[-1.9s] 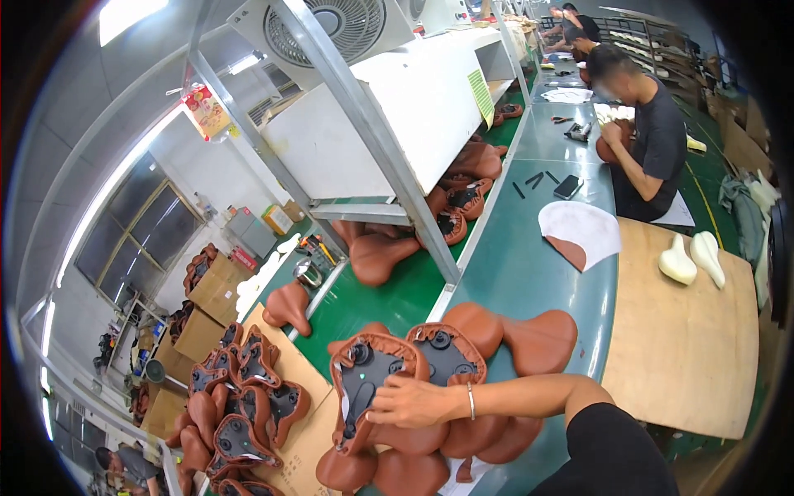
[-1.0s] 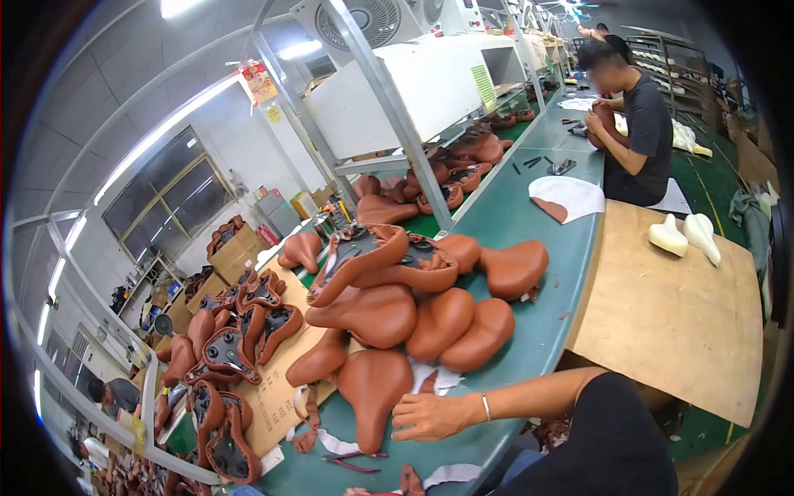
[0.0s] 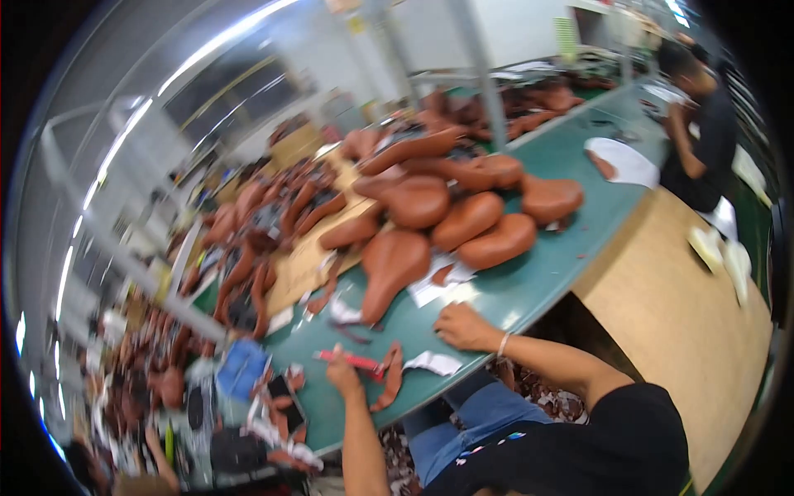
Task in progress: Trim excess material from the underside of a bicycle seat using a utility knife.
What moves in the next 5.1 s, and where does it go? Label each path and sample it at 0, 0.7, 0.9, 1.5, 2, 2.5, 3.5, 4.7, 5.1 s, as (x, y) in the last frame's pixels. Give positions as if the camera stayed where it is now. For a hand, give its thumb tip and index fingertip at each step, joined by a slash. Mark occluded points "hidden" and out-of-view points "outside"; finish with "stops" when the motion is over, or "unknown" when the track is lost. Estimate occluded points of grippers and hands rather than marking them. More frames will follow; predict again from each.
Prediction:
red utility knife: (352, 361) (380, 374) (406, 335) (445, 331) (468, 335) (492, 346) (440, 313) (402, 334) (418, 336)
brown bicycle seat: (352, 229) (352, 229) (352, 229) (352, 229) (352, 229) (352, 229) (319, 357) (370, 375) (371, 374)
brown bicycle seat: (243, 308) (243, 308) (243, 308) (232, 319) (235, 285) (218, 291) (218, 301) stops
brown bicycle seat: (237, 264) (237, 264) (237, 264) (237, 264) (190, 279) (227, 278) stops
left hand: (336, 350)/(348, 353) (368, 360)/(376, 362) (395, 334)/(396, 332) (240, 330)/(252, 329) (229, 261)/(222, 266) (238, 300)/(239, 285) (321, 388)/(324, 384) (391, 346)/(392, 356) (388, 348)/(388, 360)
right hand: (442, 336)/(440, 331) (430, 350)/(423, 334) (418, 353)/(411, 346) (445, 347)/(450, 335) (469, 346)/(470, 335) (486, 358)/(490, 346) (428, 330)/(438, 325) (421, 351)/(397, 330) (431, 355)/(413, 329)

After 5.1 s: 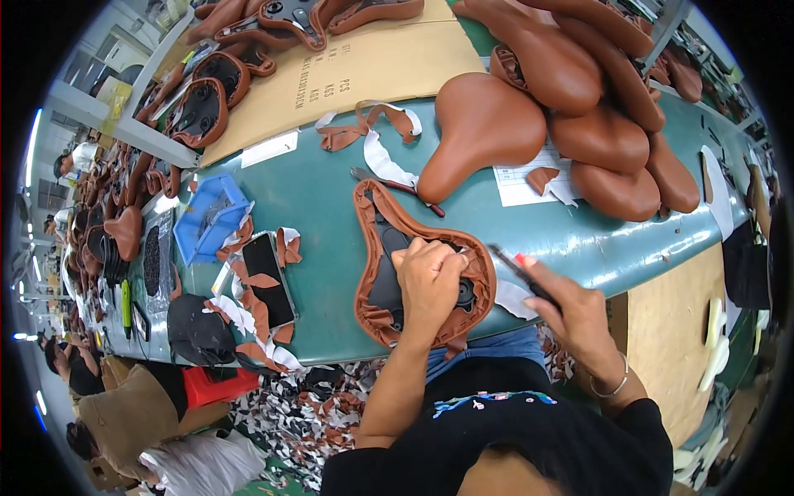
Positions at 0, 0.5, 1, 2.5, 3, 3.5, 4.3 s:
red utility knife: (521, 270) (510, 282) (484, 230) (494, 238) (513, 239) (553, 283) (571, 323)
brown bicycle seat: (416, 273) (421, 270) (418, 258) (424, 268) (482, 304) (486, 311) (486, 311)
brown leather strip: hidden (453, 257) (432, 207) (454, 230) (455, 256) (396, 320) (298, 265)
left hand: (461, 255)/(453, 269) (433, 246)/(437, 263) (418, 177)/(413, 192) (444, 231)/(432, 223) (400, 250)/(429, 256) (153, 348)/(191, 378) (368, 212)/(348, 210)
right hand: (524, 304)/(522, 260) (528, 309)/(506, 272) (503, 263)/(487, 226) (513, 265)/(503, 229) (540, 243)/(515, 223) (581, 305)/(555, 274) (562, 337)/(568, 309)

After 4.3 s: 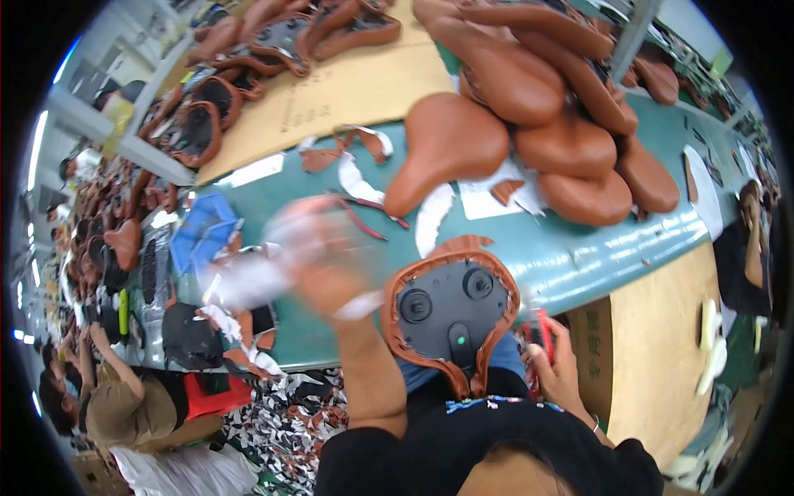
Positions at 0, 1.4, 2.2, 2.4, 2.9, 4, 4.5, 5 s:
red utility knife: (543, 335) (493, 282) (502, 291) (500, 281) (551, 209) (477, 264) (476, 270) (477, 281)
brown bicycle seat: (452, 316) (391, 378) (230, 112) stops
brown bicycle seat: (449, 143) (449, 143) (449, 143) (449, 143) (448, 223) (413, 307) (408, 308) (394, 298)
brown leather strip: hidden hidden hidden hidden hidden hidden (438, 293) (428, 267)
left hand: (322, 229)/(310, 228) (351, 384)/(358, 373) (372, 198)/(373, 188) (400, 126)/(377, 104) (411, 262)/(414, 225) (446, 273)/(429, 290) (426, 293)/(406, 309) (389, 268)/(404, 275)
right hand: (534, 348)/(541, 321) (486, 298)/(486, 286) (493, 308)/(497, 296) (494, 298)/(495, 287) (542, 226)/(550, 204) (495, 286)/(468, 251) (502, 290)/(467, 264) (500, 318)/(491, 277)

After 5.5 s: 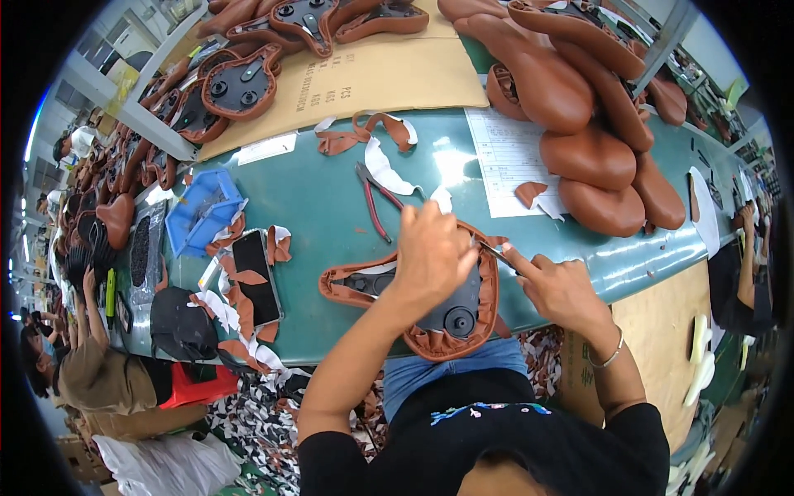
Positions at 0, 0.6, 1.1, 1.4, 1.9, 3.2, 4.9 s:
red utility knife: (504, 258) (509, 259) (542, 295) (489, 264) (522, 331) (501, 283) (546, 259)
brown bicycle seat: (428, 295) (478, 317) (460, 316) (449, 329) (232, 51) stops
brown leather strip: (453, 277) (441, 296) (421, 226) (441, 273) (365, 282) (381, 295) hidden
left hand: (462, 251)/(455, 252) (366, 294)/(415, 307) (407, 263)/(405, 257) (448, 268)/(451, 262) (200, 271)/(242, 282) (295, 268)/(299, 283) (491, 41)/(490, 61)
right hand: (528, 287)/(511, 249) (532, 265)/(503, 252) (556, 316)/(535, 277) (522, 281)/(494, 252) (524, 354)/(531, 313) (518, 307)/(511, 267) (550, 257)/(535, 267)

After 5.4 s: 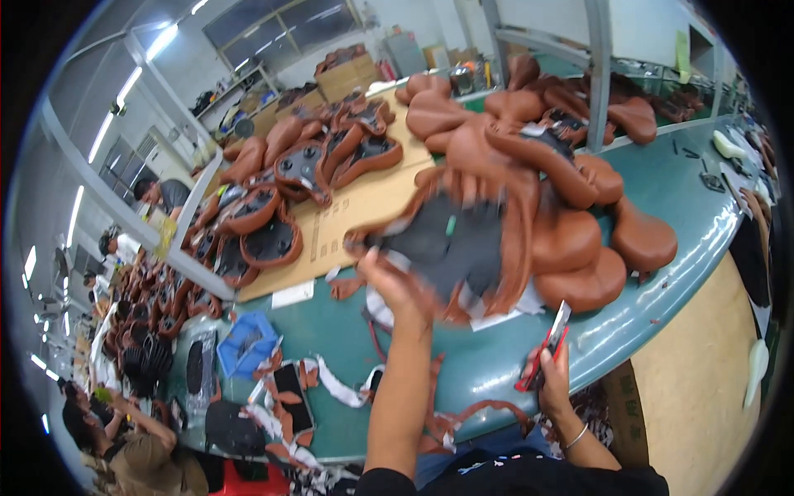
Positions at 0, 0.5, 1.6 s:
red utility knife: (548, 345) (487, 379) (513, 323)
brown bicycle seat: (453, 246) (418, 413) (417, 426)
left hand: (367, 249)/(365, 234) (375, 365)/(378, 361) (366, 408)/(337, 407)
right hand: (544, 349)/(542, 347) (499, 394)/(483, 365) (501, 346)/(501, 316)

